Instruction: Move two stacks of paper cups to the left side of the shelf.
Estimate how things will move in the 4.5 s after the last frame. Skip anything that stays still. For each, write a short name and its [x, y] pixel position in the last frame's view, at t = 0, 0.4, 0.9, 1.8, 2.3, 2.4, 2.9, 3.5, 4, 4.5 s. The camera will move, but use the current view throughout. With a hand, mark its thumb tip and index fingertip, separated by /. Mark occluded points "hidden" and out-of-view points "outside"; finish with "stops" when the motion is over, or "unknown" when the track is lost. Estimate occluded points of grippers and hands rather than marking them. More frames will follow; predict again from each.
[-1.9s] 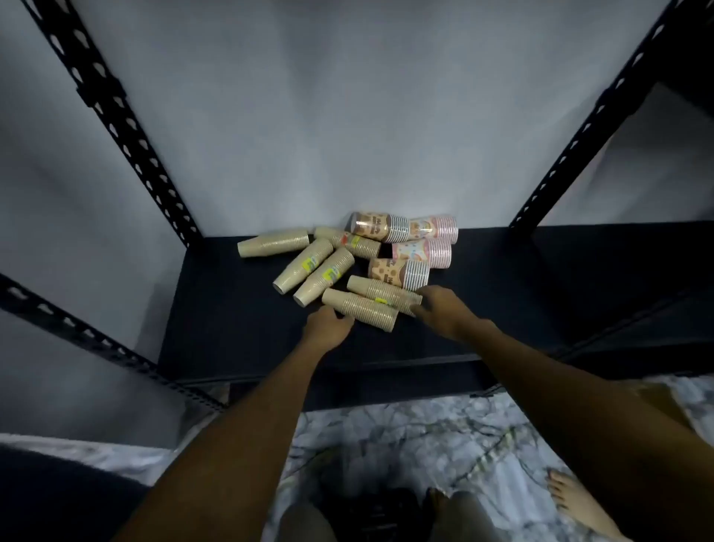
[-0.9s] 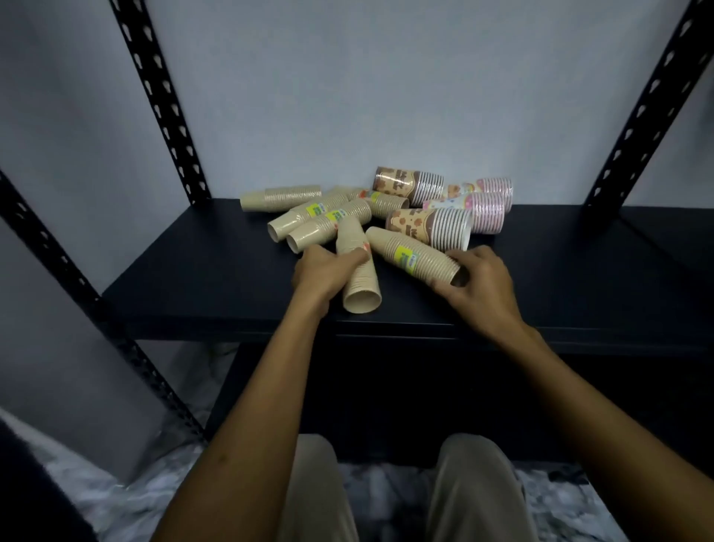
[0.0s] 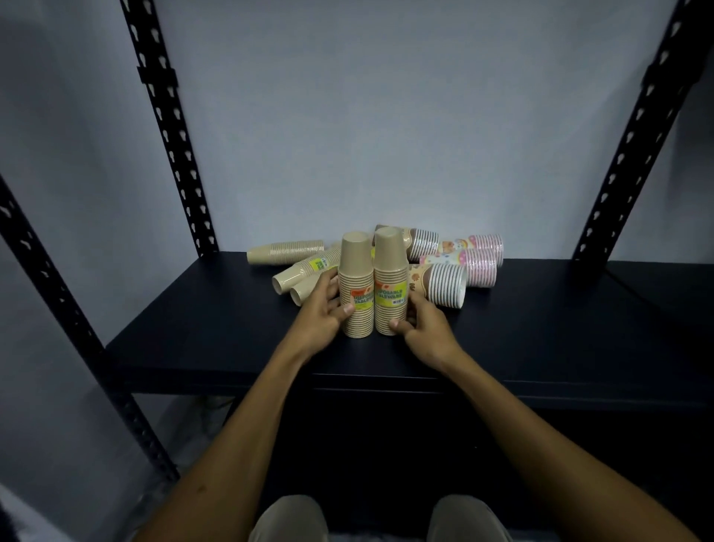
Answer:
beige paper cup stack: [356, 286] [357, 284] [356, 282] [344, 288] [211, 297] [189, 293] [166, 271] stops
beige paper cup stack: [390, 282] [393, 281] [393, 282] [380, 286] [253, 288] [231, 284] [203, 263] stops
left hand: [351, 307]/[347, 270] [373, 319]/[347, 290] [355, 321]/[347, 294] [345, 326]/[336, 300] [222, 337]/[210, 313] [202, 332]/[190, 310] [176, 306]/[164, 290] [171, 302]/[159, 288] [171, 302]/[158, 283] [173, 307]/[144, 282]
right hand: [389, 322]/[390, 291] [380, 323]/[395, 282] [388, 320]/[398, 288] [378, 324]/[383, 300] [254, 325]/[261, 297] [235, 321]/[242, 294] [208, 295]/[217, 276] stops

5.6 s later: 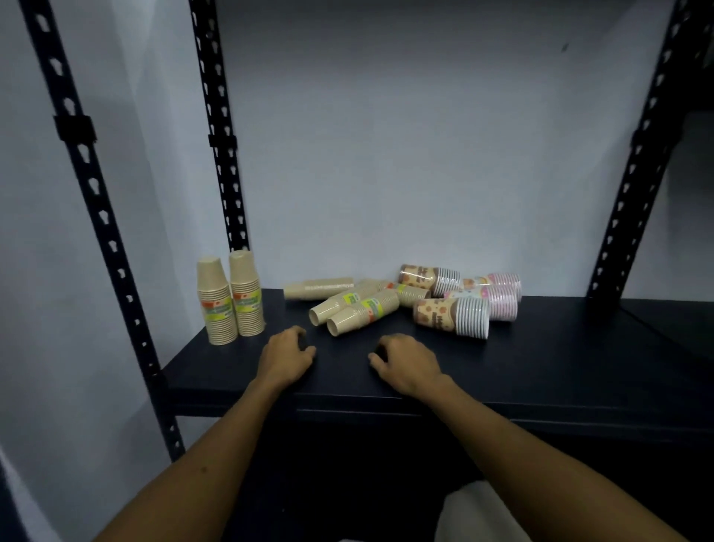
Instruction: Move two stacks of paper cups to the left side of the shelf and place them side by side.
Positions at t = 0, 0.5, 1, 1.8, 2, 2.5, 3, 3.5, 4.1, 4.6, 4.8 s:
beige paper cup stack: [344, 303] [344, 303] [323, 292] [349, 282] [352, 280] [353, 284] [352, 285] [352, 286] [346, 290] [295, 308] [261, 313]
beige paper cup stack: [364, 313] [364, 313] [357, 304] [377, 283] [377, 283] [379, 282] [379, 282] [378, 282] [373, 286] [323, 300] [290, 303]
left hand: [313, 345]/[303, 331] [325, 320]/[312, 297] [303, 304]/[289, 284] [344, 273]/[335, 249] [361, 294]/[340, 261] [353, 303]/[349, 286] [364, 315]/[348, 296] [360, 313]/[346, 290] [354, 318]/[340, 297] [307, 338]/[288, 317] [274, 343]/[253, 321]
right hand: [369, 354]/[382, 354] [384, 321]/[366, 288] [376, 324]/[368, 297] [370, 300]/[374, 286] [373, 314]/[377, 284] [369, 313]/[380, 287] [372, 314]/[380, 287] [374, 311]/[381, 286] [369, 315]/[376, 290] [322, 330]/[327, 302] [289, 335]/[295, 305]

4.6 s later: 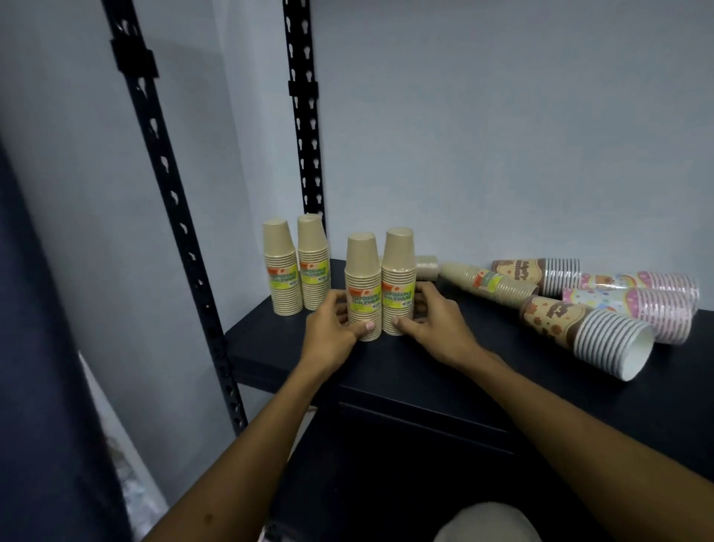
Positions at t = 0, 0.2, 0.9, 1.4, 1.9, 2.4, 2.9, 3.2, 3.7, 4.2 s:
beige paper cup stack: [364, 287] [325, 289] [285, 283] stops
beige paper cup stack: [398, 282] [359, 281] [320, 279] stops
left hand: [375, 324]/[356, 297] [337, 325]/[317, 296] [297, 319]/[281, 298] [295, 321]/[275, 299] [292, 318]/[275, 301] [291, 319]/[275, 302] [269, 345]/[263, 330] [316, 350]/[318, 353] [395, 331]/[388, 323] [389, 292]/[378, 268]
right hand: [393, 317]/[404, 284] [354, 318]/[366, 283] [318, 317]/[326, 287] [319, 315]/[330, 289] [322, 317]/[329, 292] [322, 316]/[329, 291] [338, 319]/[349, 295] [364, 342]/[370, 337] [482, 330]/[492, 336] [498, 315]/[503, 290]

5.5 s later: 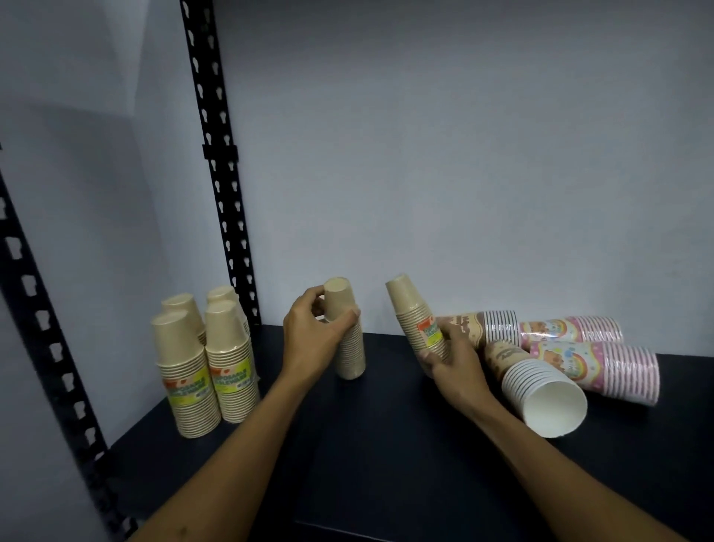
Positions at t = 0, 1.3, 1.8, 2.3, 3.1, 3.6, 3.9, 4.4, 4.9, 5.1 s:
beige paper cup stack: [345, 329] [352, 332] [360, 333] [362, 333] [362, 333] [358, 342] [329, 361] [223, 401] [189, 402] [188, 400]
beige paper cup stack: [417, 323] [405, 333] [400, 334] [395, 334] [395, 333] [392, 339] [366, 359] [265, 395] [232, 393] [230, 393]
left hand: [355, 309]/[335, 288] [362, 375]/[347, 337] [368, 376]/[352, 341] [371, 374]/[354, 345] [370, 378]/[355, 345] [365, 391]/[350, 354] [340, 417]/[321, 375] [234, 466]/[216, 424] [201, 464]/[180, 421] [198, 461]/[179, 417]
right hand: [421, 355]/[430, 325] [403, 370]/[416, 343] [398, 368]/[407, 342] [394, 370]/[403, 342] [398, 372]/[403, 340] [394, 382]/[400, 347] [373, 407]/[377, 367] [275, 447]/[279, 396] [244, 444]/[248, 395] [245, 444]/[247, 398]

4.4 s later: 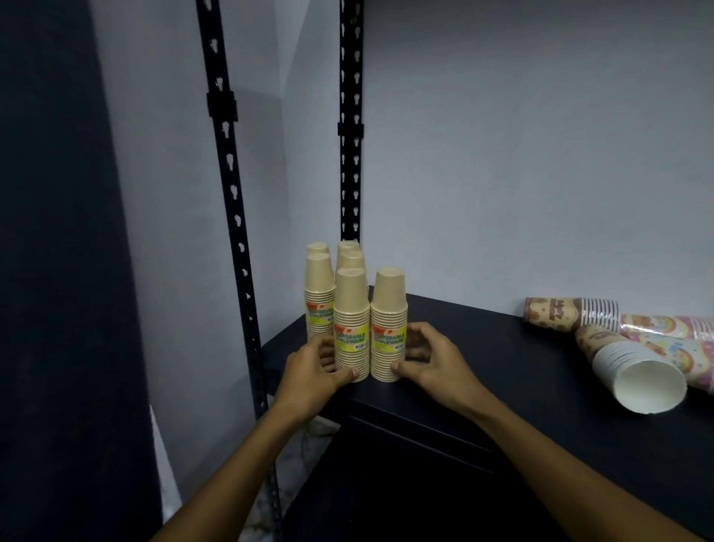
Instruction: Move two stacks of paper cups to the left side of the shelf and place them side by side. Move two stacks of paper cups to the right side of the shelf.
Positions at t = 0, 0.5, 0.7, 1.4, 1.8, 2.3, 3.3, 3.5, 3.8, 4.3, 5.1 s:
beige paper cup stack: [351, 325] [327, 321] [326, 320] [323, 319] [324, 318] [323, 319] [326, 327] stops
beige paper cup stack: [388, 324] [362, 319] [361, 319] [358, 317] [359, 317] [358, 317] [363, 325] stops
pink patterned paper cup stack: [677, 354] [677, 354] [677, 354] [677, 354] [677, 354] [677, 354] [677, 354] [677, 354] [677, 354] [677, 354] [694, 357]
left hand: [358, 373]/[344, 342] [334, 366]/[318, 335] [332, 364]/[317, 332] [328, 364]/[313, 336] [328, 364]/[313, 338] [328, 363]/[313, 336] [391, 393]/[390, 383] [442, 399]/[439, 383] [550, 404]/[536, 385] [602, 358]/[592, 370] [646, 343]/[601, 345]
right hand: [390, 365]/[394, 330] [365, 359]/[369, 325] [365, 359]/[369, 327] [360, 361]/[365, 336] [362, 360]/[366, 335] [363, 358]/[367, 334] [440, 385]/[442, 389] [506, 408]/[506, 414] [666, 467]/[677, 478] outside outside

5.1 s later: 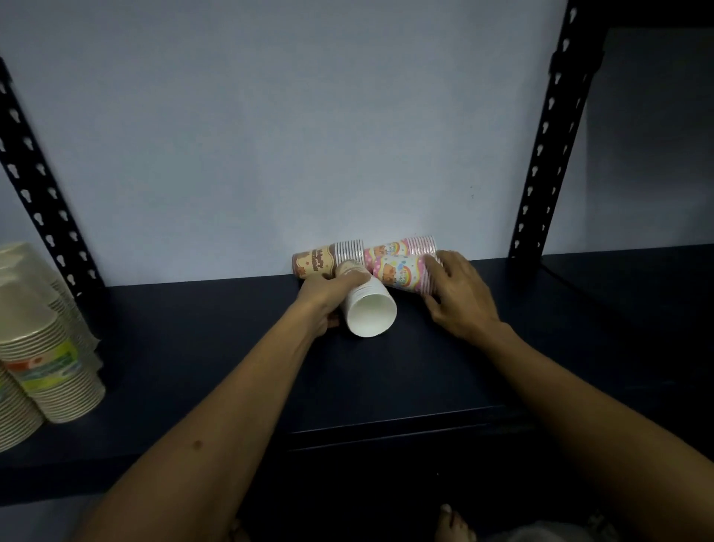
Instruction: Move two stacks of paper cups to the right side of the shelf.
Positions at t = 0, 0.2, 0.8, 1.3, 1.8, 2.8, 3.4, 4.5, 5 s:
brown patterned paper cup stack: [364, 300] [371, 286] [383, 280] [383, 280] [381, 278] [480, 274] [521, 263] stops
pink patterned paper cup stack: [404, 273] [418, 265] [434, 279] [433, 279] [430, 281] [539, 281] [578, 269] stops
left hand: [368, 274]/[347, 284] [375, 278]/[367, 282] [390, 310]/[367, 268] [389, 321]/[368, 280] [384, 317]/[365, 279] [480, 313]/[466, 278] [515, 295]/[509, 266] [515, 296]/[504, 271] [488, 306]/[476, 278]
right hand: [429, 297]/[432, 263] [433, 293]/[445, 258] [420, 307]/[447, 274] [422, 313]/[446, 275] [423, 314]/[444, 276] [529, 314]/[554, 279] [562, 298]/[593, 271] [563, 301]/[592, 272] [574, 305]/[596, 287]

